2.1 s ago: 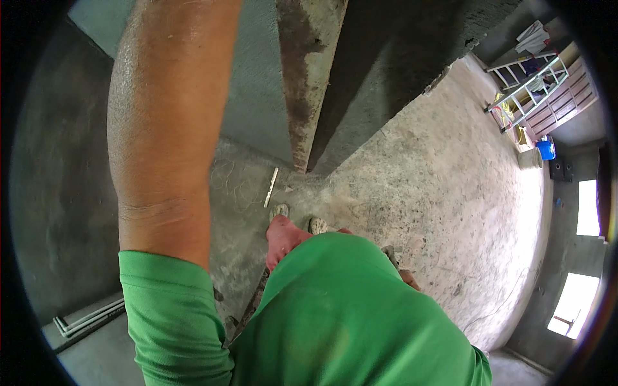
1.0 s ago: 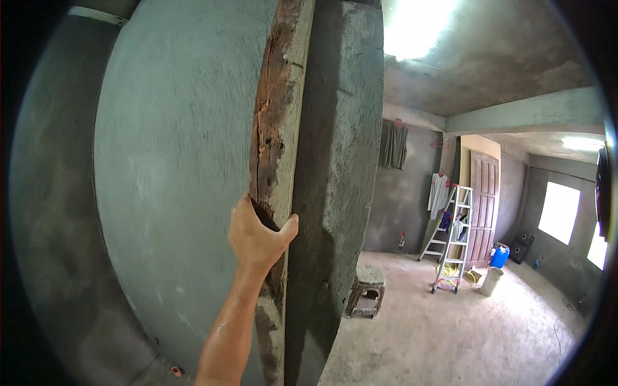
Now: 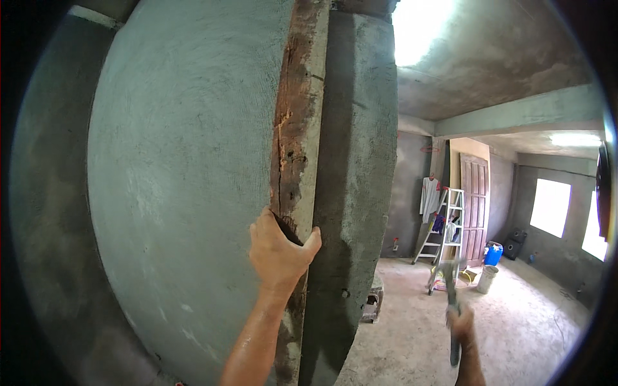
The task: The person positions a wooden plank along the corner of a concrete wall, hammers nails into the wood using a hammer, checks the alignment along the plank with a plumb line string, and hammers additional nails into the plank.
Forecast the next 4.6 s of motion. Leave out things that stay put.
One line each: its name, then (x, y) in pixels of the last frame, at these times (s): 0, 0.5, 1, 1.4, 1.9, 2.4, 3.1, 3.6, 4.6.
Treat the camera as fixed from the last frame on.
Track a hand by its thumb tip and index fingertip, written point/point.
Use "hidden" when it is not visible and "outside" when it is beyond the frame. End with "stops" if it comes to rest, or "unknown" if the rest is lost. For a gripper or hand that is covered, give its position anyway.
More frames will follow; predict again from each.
claw hammer with wrapped handle: (453, 301) (421, 110) (414, 111) (367, 83) (382, 119) (375, 140) (421, 160) (413, 140) (446, 52)
left hand: (314, 232)/(275, 210) (314, 231)/(271, 208) (315, 230)/(272, 207) (320, 228)/(277, 206) (317, 231)/(271, 209) (314, 226)/(282, 211) (306, 222)/(275, 203) stops
right hand: (450, 315)/(451, 312) (424, 131)/(416, 134) (417, 93)/(400, 111) (367, 83)/(386, 90) (380, 126)/(388, 147) (376, 147)/(375, 169) (425, 160)/(412, 183) (417, 145)/(418, 167) (442, 61)/(436, 83)

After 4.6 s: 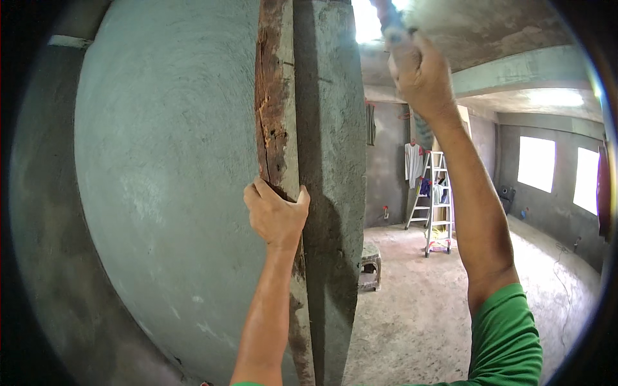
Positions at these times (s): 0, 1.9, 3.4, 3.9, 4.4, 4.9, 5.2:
claw hammer with wrapped handle: (395, 31) (398, 326) (365, 139) (391, 157) (396, 146) (416, 68) (419, 68)
long weathered wooden plank: (280, 176) (285, 270) (275, 176) (273, 177) (271, 178) (279, 175) (276, 176)
right hand: (388, 40)/(391, 56) (406, 332)/(407, 339) (375, 127)/(358, 151) (400, 142)/(380, 165) (402, 137)/(386, 159) (406, 55)/(410, 58) (397, 72)/(408, 75)

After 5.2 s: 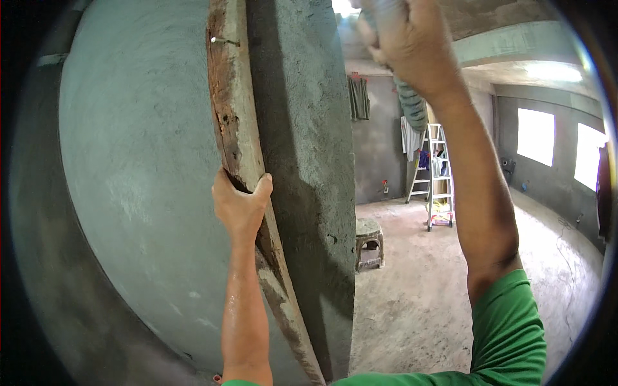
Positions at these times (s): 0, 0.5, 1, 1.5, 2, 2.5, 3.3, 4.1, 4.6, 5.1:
claw hammer with wrapped handle: (391, 24) (380, 33) (377, 39) (377, 33) (377, 28) (393, 55) (375, 69) (379, 40) outside outside
left hand: (264, 179)/(232, 168) (262, 178)/(233, 168) (263, 178)/(229, 170) (275, 175)/(229, 168) (269, 180)/(225, 172) (265, 183)/(235, 175) (263, 177)/(232, 170) (261, 181)/(220, 178) (269, 179)/(225, 172) (272, 179)/(233, 173)
right hand: (364, 31)/(379, 33) (356, 15)/(370, 57) (359, 23)/(362, 52) (304, 27)/(332, 24) (372, 31)/(376, 60) (392, 61)/(395, 84) (377, 81)/(379, 98) (356, 45)/(364, 40) outside outside/(397, 29)

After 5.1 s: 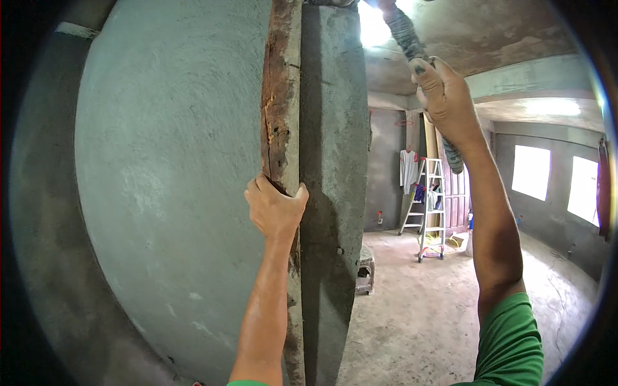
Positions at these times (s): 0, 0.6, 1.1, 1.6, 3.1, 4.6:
claw hammer with wrapped handle: (417, 58) (384, 70) (400, 97) (409, 52) (396, 89) (352, 77)
left hand: (298, 189)/(264, 178) (301, 188)/(263, 178) (295, 188)/(258, 177) (299, 186)/(262, 174) (296, 201)/(260, 189) (302, 200)/(266, 188)
right hand: (417, 61)/(421, 80) (368, 81)/(375, 71) (396, 102)/(408, 117) (379, 75)/(378, 67) (396, 93)/(391, 106) (353, 79)/(370, 71)

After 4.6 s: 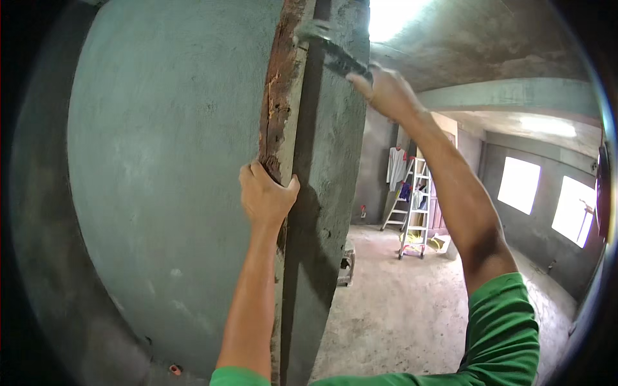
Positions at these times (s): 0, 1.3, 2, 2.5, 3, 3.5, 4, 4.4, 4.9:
claw hammer with wrapped handle: (350, 66) (363, 338) outside (291, 385) (299, 364) (300, 370) (381, 233) (380, 112) (371, 59)
long weathered wooden plank: (276, 162) (264, 235) (264, 294) (273, 293) (290, 216) (274, 257) (259, 186) (273, 185) (288, 177)
left hand: (288, 181)/(254, 166) (277, 250)/(236, 231) (288, 257)/(249, 250) (278, 264)/(245, 261) (279, 268)/(252, 264) (285, 271)/(248, 266) (291, 201)/(248, 182) (288, 197)/(254, 183) (289, 196)/(253, 184)
right hand: (351, 67)/(368, 61) (370, 344)/(379, 344) outside outside/(294, 384) (269, 366)/(277, 366) (304, 377)/(300, 369) (388, 251)/(380, 254) (379, 125)/(382, 130) (369, 70)/(376, 69)

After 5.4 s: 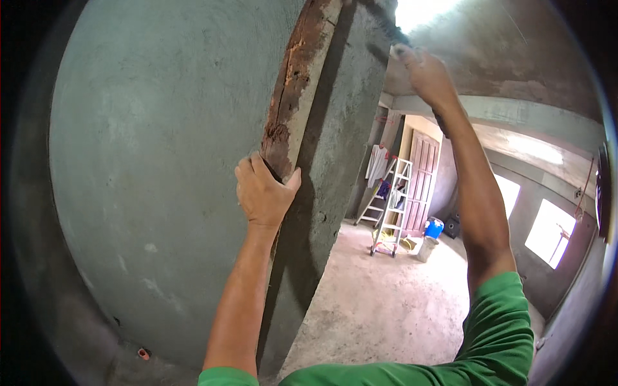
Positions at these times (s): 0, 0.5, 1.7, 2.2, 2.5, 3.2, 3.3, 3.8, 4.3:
claw hammer with wrapped handle: (400, 41) (418, 49) (337, 383) outside outside (218, 381) (220, 372) (232, 371) outside
long weathered wooden plank: (280, 156) (279, 160) (219, 217) (219, 217) (219, 217) (220, 246) (223, 252) (224, 264) (215, 270)
left hand: (294, 172)/(257, 153) (297, 176)/(261, 158) (217, 346)/(212, 343) (194, 353)/(197, 354) (205, 360)/(205, 358) (245, 334)/(227, 337) stops
right hand: (402, 53)/(411, 55) (411, 73)/(419, 59) outside outside outside outside (218, 381)/(219, 381) (226, 375)/(227, 374) outside

